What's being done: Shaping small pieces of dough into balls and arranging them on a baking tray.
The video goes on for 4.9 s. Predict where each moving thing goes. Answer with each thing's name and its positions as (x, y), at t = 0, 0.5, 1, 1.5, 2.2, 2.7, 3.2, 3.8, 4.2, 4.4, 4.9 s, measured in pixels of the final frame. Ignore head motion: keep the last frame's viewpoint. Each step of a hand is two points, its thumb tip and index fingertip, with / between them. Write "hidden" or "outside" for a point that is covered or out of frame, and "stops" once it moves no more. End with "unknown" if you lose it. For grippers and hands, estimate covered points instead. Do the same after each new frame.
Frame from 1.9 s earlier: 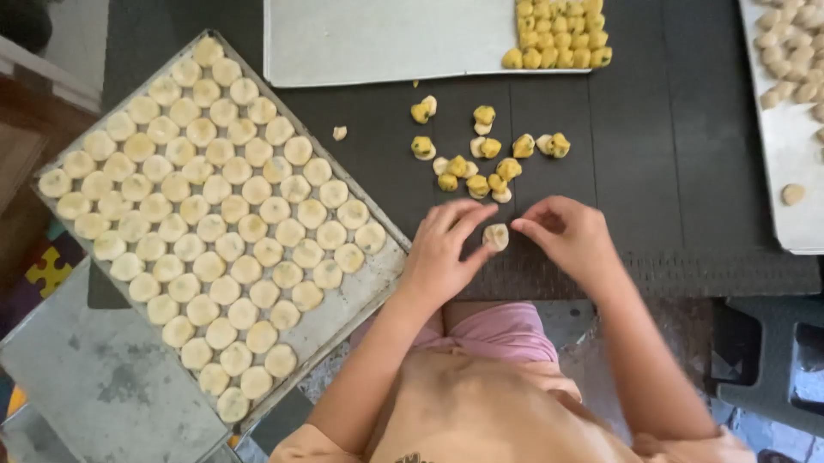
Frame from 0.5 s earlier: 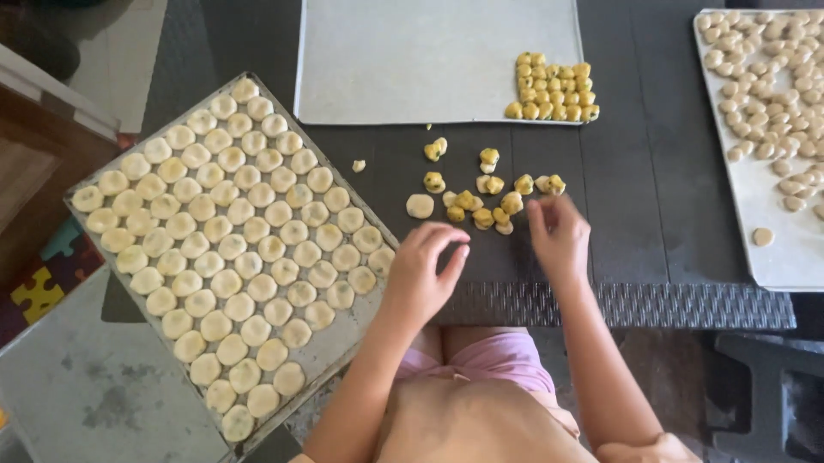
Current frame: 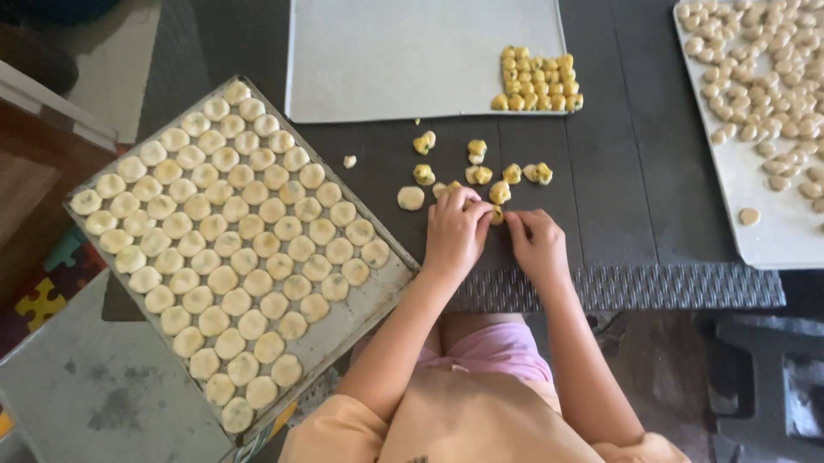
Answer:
filled dough piece: (496, 215) (497, 236) (488, 257) (485, 260) (482, 253) (484, 254) (481, 253) (485, 252) (485, 256) (485, 253) (438, 210)
left hand: (488, 217)/(489, 212) (494, 252)/(491, 231) (491, 260)/(487, 244) (481, 253)/(479, 246) (476, 247)/(480, 237) (478, 253)/(486, 247) (475, 255)/(472, 239) (491, 265)/(486, 242) (475, 242)/(473, 230) (474, 244)/(477, 234) (452, 234)/(443, 207)
right hand: (508, 213)/(508, 219) (504, 243)/(510, 208) (493, 259)/(491, 241) (487, 272)/(487, 255) (490, 260)/(488, 244) (484, 253)/(486, 247) (492, 251)/(486, 237) (485, 252)/(509, 260) (482, 257)/(510, 261) (485, 255)/(511, 261) (476, 199)/(492, 210)

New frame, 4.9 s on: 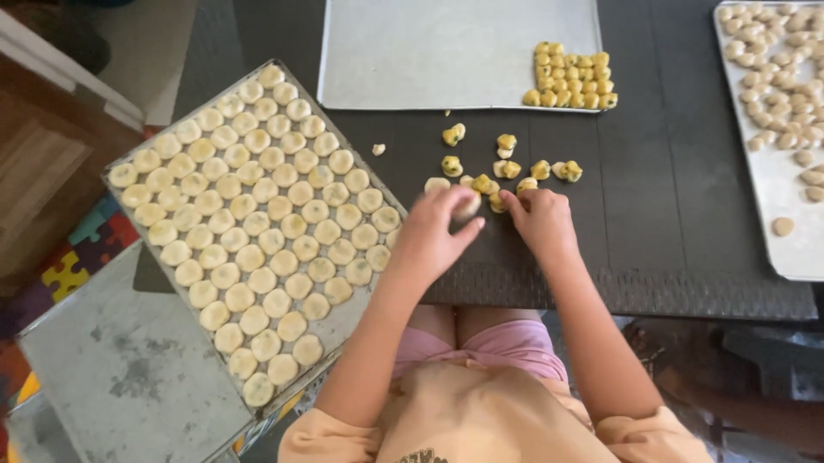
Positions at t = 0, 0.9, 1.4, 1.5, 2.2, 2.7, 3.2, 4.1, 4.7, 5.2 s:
filled dough piece: (466, 203) (434, 162) stops
filled dough piece: (498, 202) (519, 245) (511, 251) (509, 248) (509, 246) (511, 248) (510, 246) (507, 235) (505, 226) (451, 208)
filled dough piece: (527, 186) (527, 186) (527, 186) (527, 186) (527, 186) (527, 186) (527, 186) (527, 186) (535, 195) (515, 239)
left hand: (481, 227)/(474, 199) (522, 256)/(521, 234) (511, 255)/(507, 242) (515, 255)/(510, 238) (506, 245)/(510, 233) (506, 242)/(511, 234) (507, 241)/(512, 241) (527, 249)/(516, 227) (510, 238)/(504, 226) (527, 239)/(529, 224)
right hand: (503, 195)/(518, 207) (516, 254)/(518, 231) (514, 252)/(516, 244) (515, 246)/(517, 240) (516, 261)/(514, 245) (514, 252)/(513, 238) (517, 243)/(516, 237) (521, 246)/(540, 259) (541, 200)/(550, 197) (518, 251)/(525, 219)

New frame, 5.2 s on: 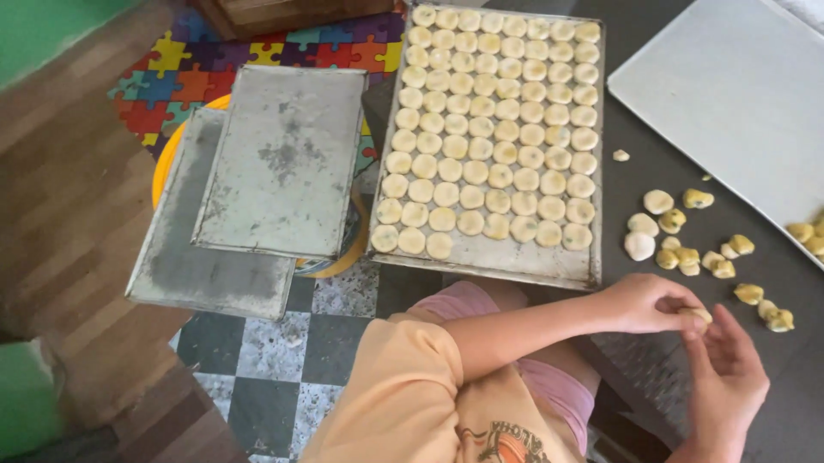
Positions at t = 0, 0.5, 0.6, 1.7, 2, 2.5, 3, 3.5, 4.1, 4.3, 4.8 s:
filled dough piece: (695, 315) (700, 339) (695, 345) (682, 339) (680, 337) (675, 336) (672, 337) (672, 341) (671, 346) (676, 348) (646, 210)
left hand: (702, 325)/(703, 317) (696, 344)/(698, 334) (688, 349)/(695, 334) (679, 329)/(679, 337) (679, 339)/(684, 334) (674, 347)/(692, 329) (678, 336)/(693, 335) (677, 351)/(698, 338) (686, 334)/(696, 328) (690, 342)/(696, 333) (731, 282)/(743, 265)
right hand: (689, 326)/(717, 309) (697, 350)/(719, 328) (695, 350)/(710, 332) (688, 353)/(689, 347) (684, 345)/(689, 344) (686, 351)/(707, 331) (680, 340)/(687, 339) (689, 344)/(698, 372) (687, 341)/(703, 371) (751, 332)/(739, 336) (720, 299)/(752, 299)

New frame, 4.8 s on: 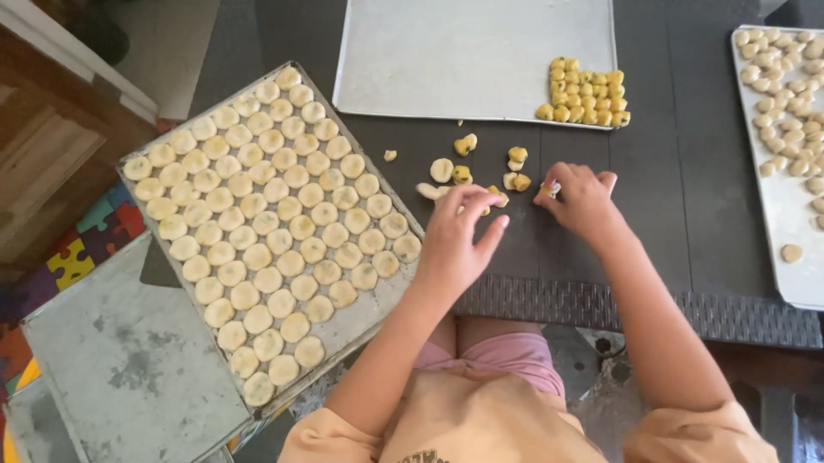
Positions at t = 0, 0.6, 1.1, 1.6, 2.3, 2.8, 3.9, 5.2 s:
filled dough piece: (430, 192) (411, 198) stops
filled dough piece: (551, 189) (537, 243) (535, 254) (531, 258) (527, 254) (527, 252) (525, 252) (518, 267)
left hand: (506, 219)/(501, 202) (539, 257)/(534, 235) (533, 258)/(543, 238) (526, 254)/(523, 248) (518, 249)/(526, 237) (527, 256)/(529, 244) (531, 272)/(527, 226) (515, 266)/(518, 255)
right hand: (538, 201)/(554, 186) (538, 254)/(543, 236) (541, 256)/(539, 243) (529, 273)/(530, 255) (534, 268)/(533, 253) (533, 259)/(531, 253) (535, 244)/(549, 258) (525, 204)/(524, 222)

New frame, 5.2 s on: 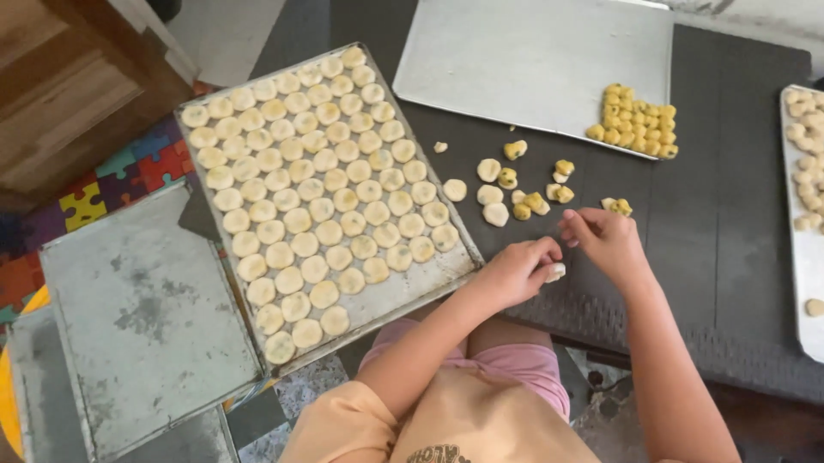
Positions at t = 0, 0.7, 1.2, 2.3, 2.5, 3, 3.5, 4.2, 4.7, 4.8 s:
filled dough piece: (489, 195) (489, 195) (489, 195) (489, 195) (489, 195) (489, 195) (489, 195) (489, 195) (495, 218) (475, 244)
filled dough piece: (488, 170) (488, 170) (488, 170) (488, 170) (488, 170) (447, 206) (412, 280) stops
filled dough piece: (496, 215) (496, 215) (496, 215) (497, 213) (500, 214) (475, 246) (439, 273) stops
filled dough piece: (455, 190) (469, 195) (385, 290) (389, 297) stops
filled dough piece: (554, 271) (332, 298) (365, 307) hidden hidden (363, 309) stops
left hand: (550, 270)/(554, 259) (327, 301)/(329, 281) (363, 321)/(352, 295) (422, 287)/(420, 247) (481, 176)/(485, 159) (456, 214)/(444, 189) (417, 293)/(411, 269) (429, 323)/(421, 277) (431, 231)/(435, 214) (421, 248)/(425, 231)
right hand: (569, 212)/(564, 230) (470, 202)/(473, 185) (380, 301)/(376, 277) (492, 221)/(498, 201) (501, 227)/(513, 211) (477, 249)/(489, 229) (432, 282)/(436, 258) (447, 293)/(430, 260) (497, 223)/(496, 211) (477, 247)/(475, 226)

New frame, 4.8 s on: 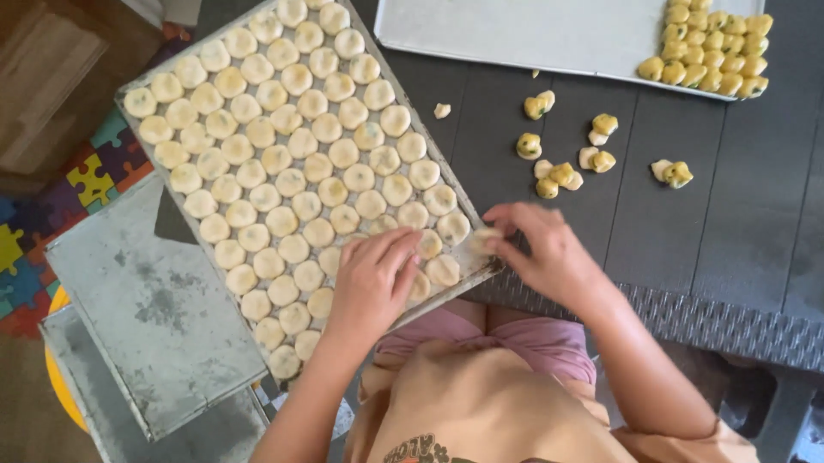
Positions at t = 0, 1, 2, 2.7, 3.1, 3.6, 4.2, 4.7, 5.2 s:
filled dough piece: (485, 240) hidden (461, 262) stops
left hand: (419, 259)/(423, 238) (383, 281)/(367, 231) (298, 300)/(278, 259) (277, 204)/(260, 162) (303, 205)/(299, 165) (205, 100)/(176, 51) (251, 91)/(233, 52) (201, 143)/(177, 93) (329, 236)/(330, 196)
right hand: (488, 246)/(484, 222) (402, 258)/(386, 209) (318, 280)/(316, 262) (302, 169)/(287, 127) (294, 103)/(279, 59) (266, 124)/(255, 85) (276, 71)/(267, 29) (277, 83)/(271, 34) (341, 188)/(341, 151)

